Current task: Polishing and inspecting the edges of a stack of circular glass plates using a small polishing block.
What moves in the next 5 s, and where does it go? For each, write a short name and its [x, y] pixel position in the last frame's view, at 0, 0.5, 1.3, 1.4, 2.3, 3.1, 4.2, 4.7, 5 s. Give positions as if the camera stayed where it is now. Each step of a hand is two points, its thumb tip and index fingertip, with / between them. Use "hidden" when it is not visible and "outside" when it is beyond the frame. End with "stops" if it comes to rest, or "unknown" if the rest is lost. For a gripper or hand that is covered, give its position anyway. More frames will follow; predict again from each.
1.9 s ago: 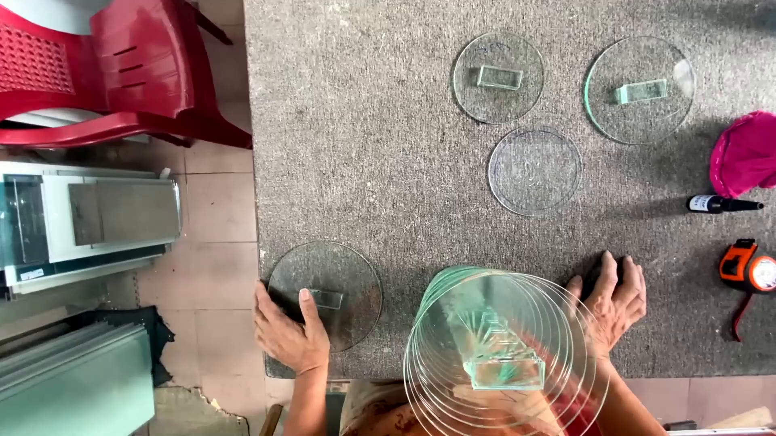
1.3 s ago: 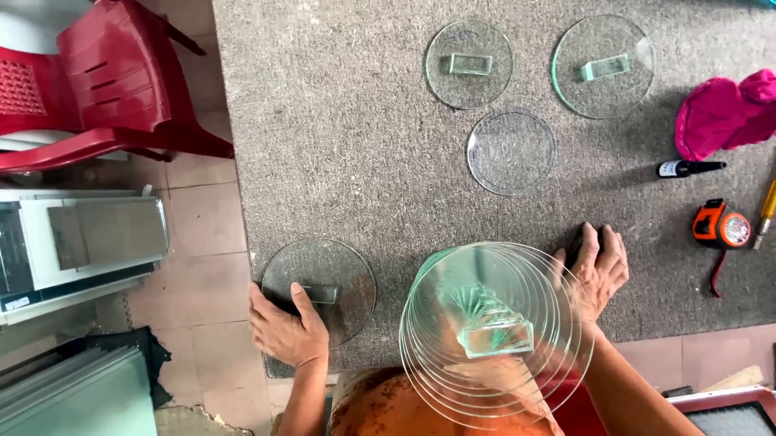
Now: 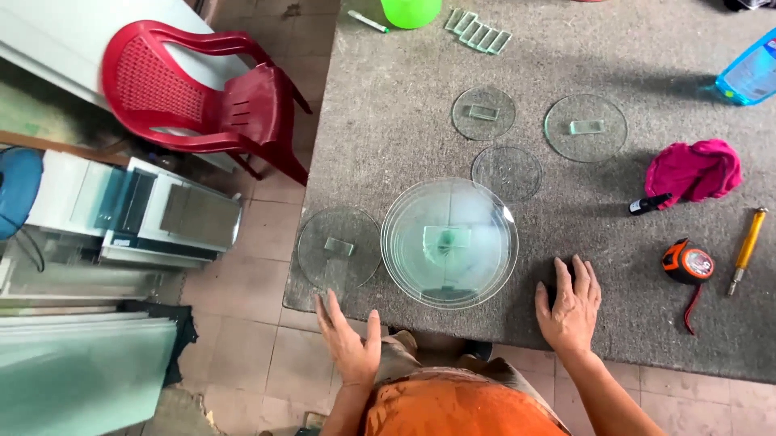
left hand: [374, 313]/[328, 291] [366, 297]/[338, 277] [382, 242]/[371, 223] [385, 242]/[371, 224] [395, 241]/[380, 227] stops
right hand: [542, 288]/[558, 261] [548, 292]/[560, 265] [532, 236]/[515, 205] [531, 234]/[512, 204] [521, 256]/[512, 205] [526, 259]/[517, 205] [520, 253]/[508, 204] stops

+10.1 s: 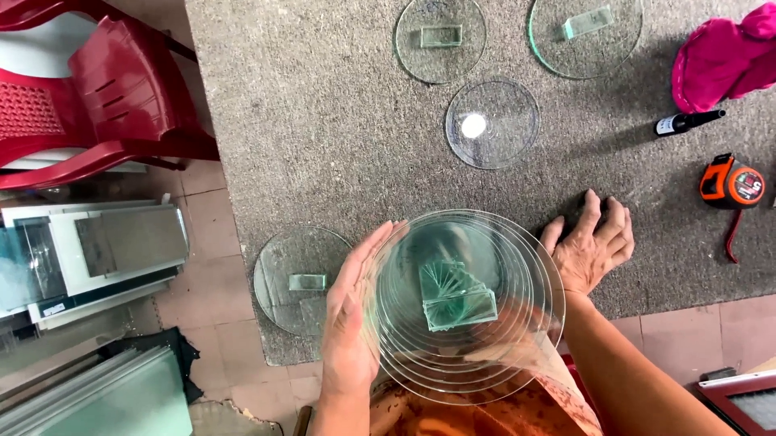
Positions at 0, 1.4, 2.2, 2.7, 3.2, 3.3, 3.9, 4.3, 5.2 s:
left hand: [354, 299]/[381, 228] [406, 289]/[394, 226] [408, 293]/[394, 225] [404, 299]/[388, 220] [409, 290]/[393, 225] [407, 287]/[393, 225] [405, 284]/[394, 224] [405, 286]/[395, 225] [409, 292]/[396, 225]
right hand: [556, 224]/[590, 195] [547, 318]/[558, 254] [551, 321]/[561, 252] [558, 325]/[559, 253] [577, 332]/[559, 253] [583, 333]/[557, 254] [567, 327]/[558, 254] stops

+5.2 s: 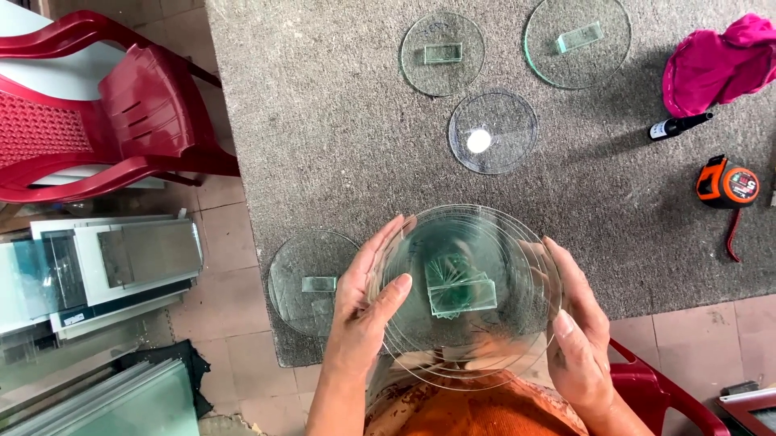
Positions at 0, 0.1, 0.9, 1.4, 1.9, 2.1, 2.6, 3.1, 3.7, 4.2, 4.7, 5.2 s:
stack of round glass plates: [466, 296] [465, 295] [466, 296] [466, 296] [463, 297] [463, 297] [462, 295] [463, 295] [465, 290] [475, 273] [485, 257] [461, 292]
left hand: [412, 277]/[401, 220] [412, 276]/[400, 220] [415, 278]/[401, 220] [410, 280]/[398, 219] [331, 277]/[373, 221] [312, 298]/[373, 228] [390, 283]/[386, 225] [394, 275]/[391, 224] [395, 278]/[390, 223] unknown
right hand: [559, 313]/[552, 245] [559, 314]/[552, 246] [562, 318]/[551, 245] [565, 320]/[556, 247] [604, 291]/[574, 225] [599, 290]/[565, 221] [549, 285]/[535, 231] [547, 283]/[535, 233] [548, 290]/[533, 231] unknown

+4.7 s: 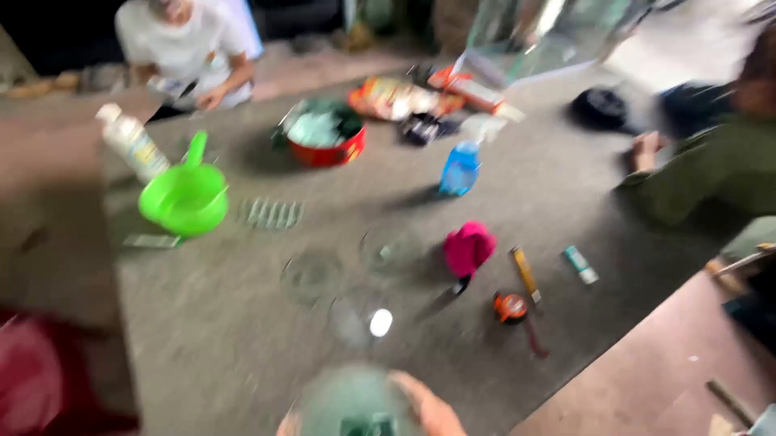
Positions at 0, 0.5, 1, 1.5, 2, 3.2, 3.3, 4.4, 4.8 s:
stack of round glass plates: [356, 409] outside outside outside [340, 435] stops
right hand: [433, 409]/[407, 373] [416, 403]/[392, 376] [411, 406]/[388, 380] [397, 419]/[387, 383] [419, 391]/[399, 370] [407, 420]/[399, 387] [407, 420]/[399, 388] [401, 412]/[392, 391] [399, 409]/[391, 392]

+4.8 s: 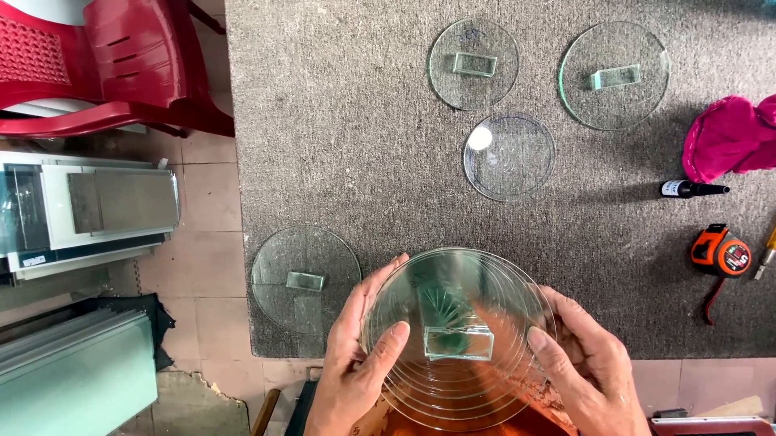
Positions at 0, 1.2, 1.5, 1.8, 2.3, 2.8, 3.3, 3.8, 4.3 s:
left hand: [408, 320]/[399, 263] [398, 338]/[381, 261] [333, 344]/[367, 265] [395, 326]/[391, 262] stops

